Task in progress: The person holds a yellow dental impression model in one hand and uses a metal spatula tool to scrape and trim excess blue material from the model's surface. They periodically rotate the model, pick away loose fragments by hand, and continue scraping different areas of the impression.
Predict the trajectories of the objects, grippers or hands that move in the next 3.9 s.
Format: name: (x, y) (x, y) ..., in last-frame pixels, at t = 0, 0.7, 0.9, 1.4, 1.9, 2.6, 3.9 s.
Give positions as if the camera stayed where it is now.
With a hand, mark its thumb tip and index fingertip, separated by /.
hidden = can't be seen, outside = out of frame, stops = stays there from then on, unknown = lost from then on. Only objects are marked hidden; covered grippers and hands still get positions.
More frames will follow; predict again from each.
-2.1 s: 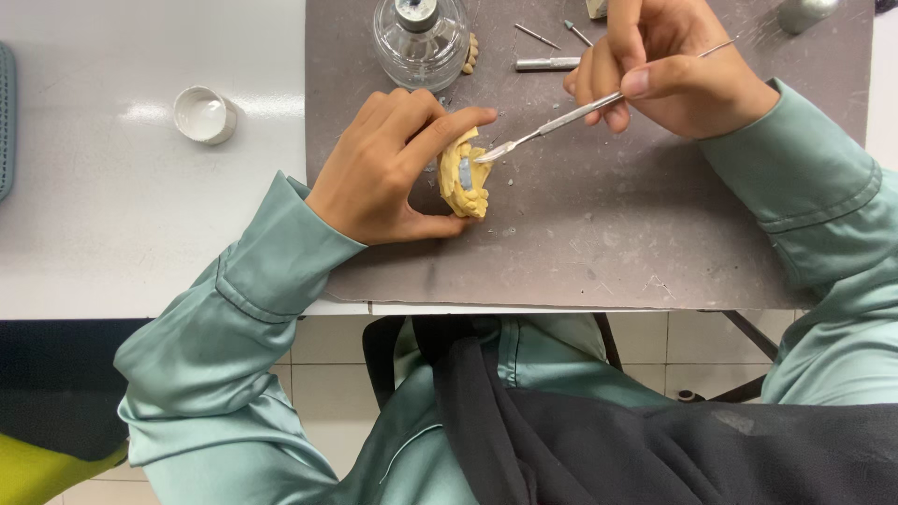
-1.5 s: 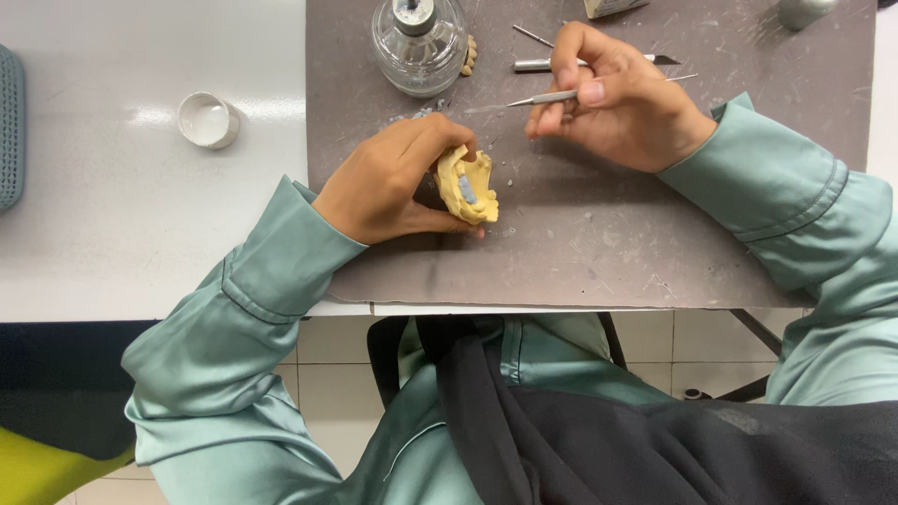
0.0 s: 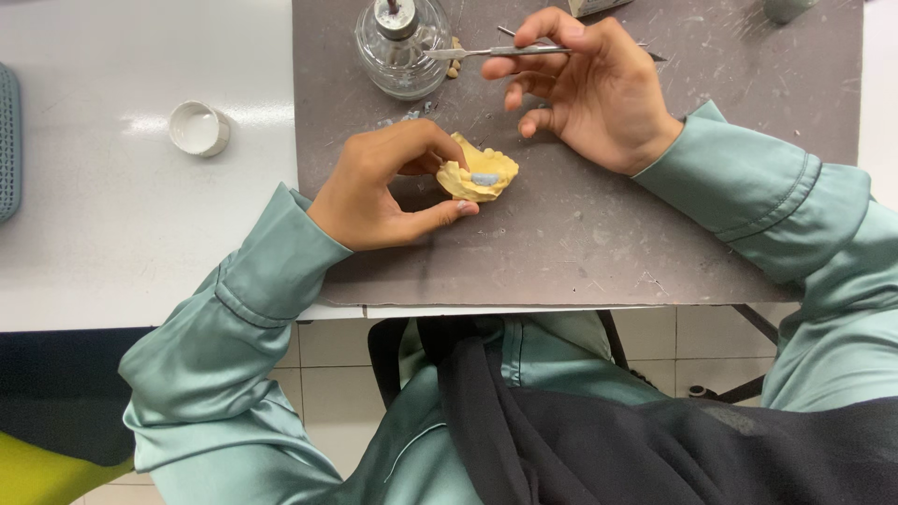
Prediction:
metal wax spatula: (536, 50) (516, 18) (511, 19) (507, 19) (500, 27) (504, 33) (547, 64)
blue-grey wax lump: hidden (407, 127) (407, 127) (351, 55) (342, 9) (373, 5) (425, 159)
left hand: (468, 210)/(458, 162) (409, 120)/(384, 111) (406, 151)/(382, 115) (367, 65)/(340, 47) (358, 20)/(321, 11) (369, 32)/(349, 27) (408, 167)/(404, 149)
right hand: (568, 37)/(540, 53) (565, 16)/(493, 2) (559, 22)/(497, 7) (555, 20)/(492, 8) (543, 31)/(484, 14) (541, 30)/(481, 16) (578, 44)/(558, 59)

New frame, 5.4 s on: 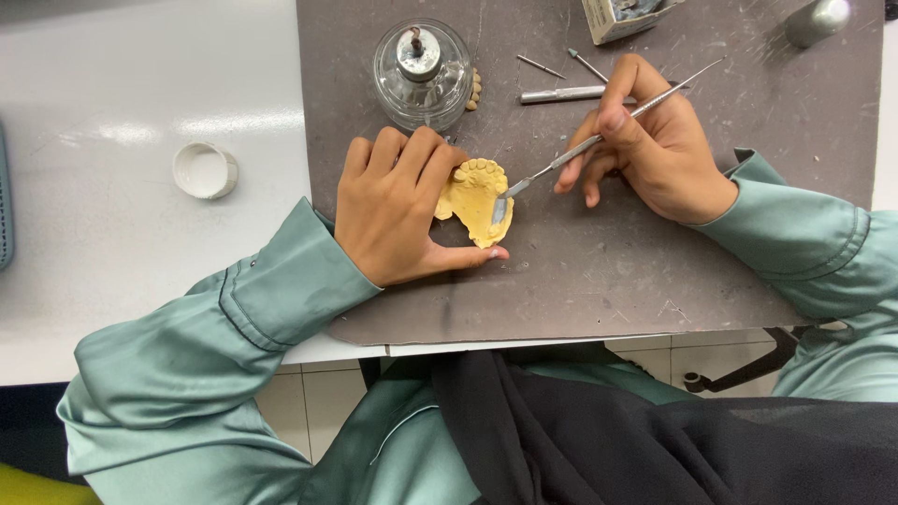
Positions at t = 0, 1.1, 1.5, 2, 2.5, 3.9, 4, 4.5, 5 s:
metal wax spatula: (603, 135) (632, 163) (632, 163) (632, 156) (635, 148) (639, 136) (641, 135) (626, 108) (609, 91)
left hand: (502, 257)/(453, 161) (500, 271)/(484, 172) (502, 274)/(484, 172) (501, 271)/(483, 172) (502, 269)/(483, 172) (502, 269)/(480, 172) (500, 268)/(482, 172) (503, 257)/(475, 161) (503, 262)/(480, 150)
right hand: (617, 114)/(612, 117) (640, 161)/(638, 147) (635, 161)/(634, 147) (640, 150)/(641, 138) (643, 139)/(644, 127) (649, 130)/(648, 115) (651, 128)/(650, 113) (660, 80)/(638, 99) (645, 61)/(622, 91)

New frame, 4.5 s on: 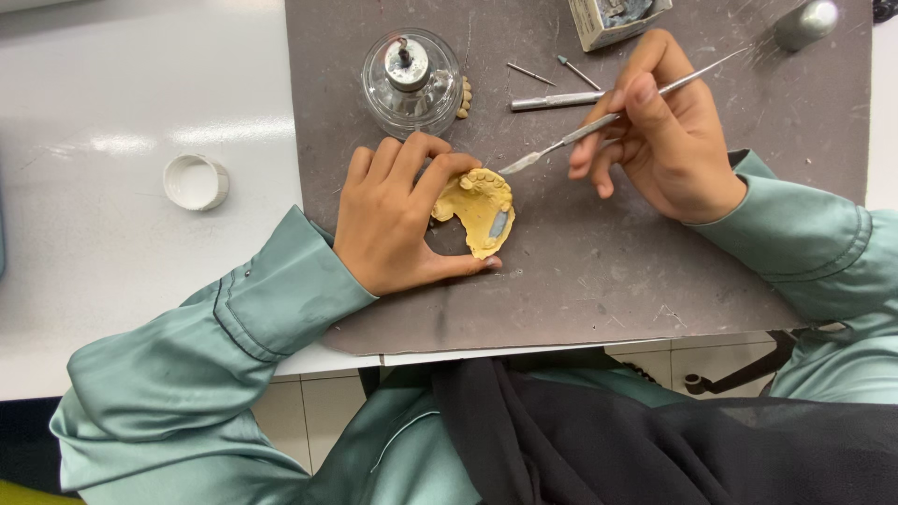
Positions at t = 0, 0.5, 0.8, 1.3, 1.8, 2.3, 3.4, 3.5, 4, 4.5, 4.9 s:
yellow dental model: (477, 209) (482, 220) (484, 222) (487, 222) (487, 221) (486, 219) (487, 223) (488, 222) (501, 216) (531, 221) (529, 228)
metal wax spatula: (617, 114) (601, 97) (611, 118) (610, 130) (607, 129) (609, 139) (611, 118) (614, 96) (561, 182) (578, 184) (585, 161)
left hand: (498, 264)/(468, 168) (498, 268)/(472, 157) (488, 271)/(486, 175) (498, 273)/(468, 189) (499, 273)/(464, 191) (499, 272)/(458, 190) (498, 271)/(462, 192) (498, 268)/(464, 190) (488, 244)/(474, 204) (495, 249)/(483, 208) (500, 271)/(495, 201)
right hand: (650, 85)/(629, 104) (636, 66)/(614, 96) (599, 124)/(621, 105) (593, 143)/(606, 121) (592, 144)/(603, 125) (592, 158)/(603, 140) (601, 128)/(615, 119) (612, 100)/(616, 95) (527, 237)/(573, 208) (548, 241)/(594, 224) (558, 213)/(610, 197)

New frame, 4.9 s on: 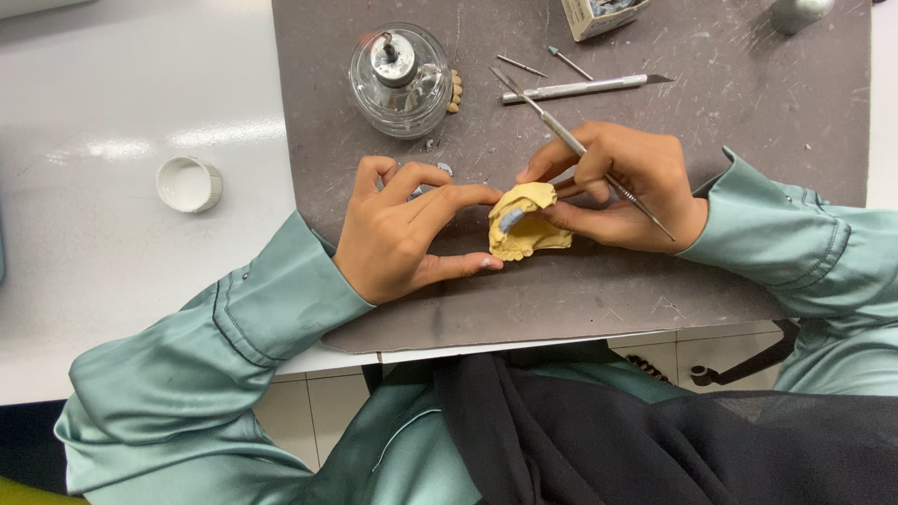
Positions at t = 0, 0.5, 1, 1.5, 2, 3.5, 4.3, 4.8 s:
yellow dental model: (526, 222) (518, 201) (525, 203) (525, 204) (530, 204) (512, 182) stops
metal wax spatula: (581, 153) (586, 106) (593, 115) (600, 106) (590, 145) (514, 61) (504, 66) (503, 72)
blue-grey wax lump: hidden hidden hidden hidden hidden (416, 197) (351, 67) (362, 57)
left hand: (498, 266)/(490, 195) (485, 237)/(477, 181) (483, 236)/(475, 192) (486, 244)/(472, 214) (478, 238)/(482, 194) (423, 219)/(409, 180) (348, 91)/(313, 82) (353, 100)/(344, 78)
right hand: (555, 206)/(606, 188) (633, 182)/(619, 128) (613, 147)/(608, 148) (614, 96)/(577, 148) (586, 143)/(583, 124) (533, 62)/(539, 60) (538, 71)/(537, 67) (526, 76)/(529, 70)

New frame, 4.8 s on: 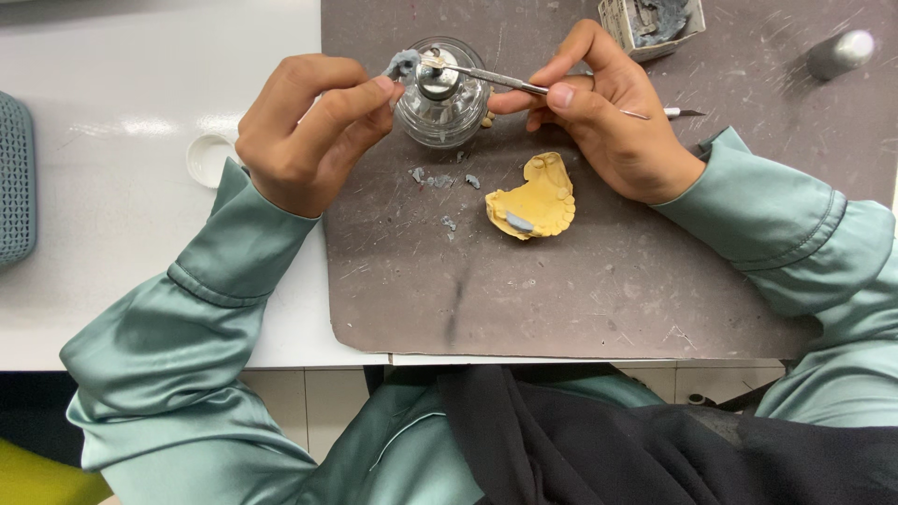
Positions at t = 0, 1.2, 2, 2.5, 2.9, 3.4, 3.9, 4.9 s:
yellow dental model: (535, 199) (535, 199) (535, 199) (538, 190) (510, 187) (500, 188) stops
metal wax spatula: (536, 90) (532, 92) (558, 82) (569, 75) (589, 92) (614, 107) stops
left hand: (387, 104)/(383, 84) (392, 116)/(395, 95) (472, 229)/(476, 200) (493, 222)/(498, 185) (483, 225)/(470, 186) (479, 223)/(463, 181) stops
right hand: (559, 96)/(561, 91) (559, 96)/(564, 91) (582, 84)/(590, 80) (598, 72)/(597, 77) (629, 68)/(610, 81) (657, 73)/(631, 93) (649, 85)/(626, 99) (654, 76)/(629, 92)

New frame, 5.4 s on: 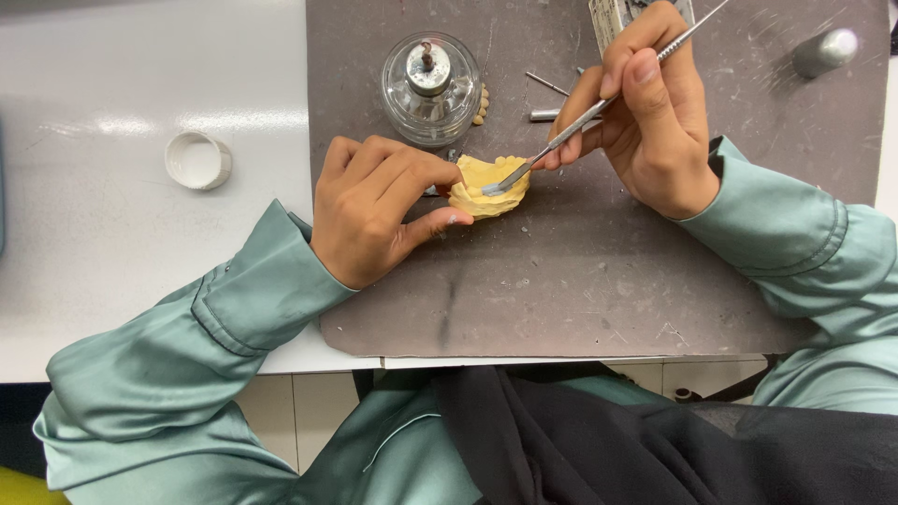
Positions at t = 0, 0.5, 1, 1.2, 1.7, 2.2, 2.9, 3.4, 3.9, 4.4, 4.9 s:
metal wax spatula: (606, 101) (608, 99) (609, 96) (610, 96) (609, 98) (603, 102) (600, 103) (601, 102) (601, 100) (595, 87) (564, 64)
left hand: (468, 220)/(451, 182) (469, 221)/(452, 181) (467, 220)/(451, 179) (468, 219)/(450, 181) (467, 220)/(450, 181) (468, 221)/(450, 181) (467, 220)/(450, 182) (467, 221)/(450, 183) (467, 221)/(451, 182) (467, 222)/(450, 184) (473, 243)/(456, 211)
right hand: (650, 61)/(622, 86) (653, 55)/(624, 83) (660, 50)/(628, 78) (662, 47)/(628, 76) (660, 53)/(628, 80) (646, 65)/(619, 88) (632, 72)/(610, 90) (627, 78)/(606, 95) (632, 73)/(607, 90) (639, 46)/(611, 76) (618, 41)/(589, 64)

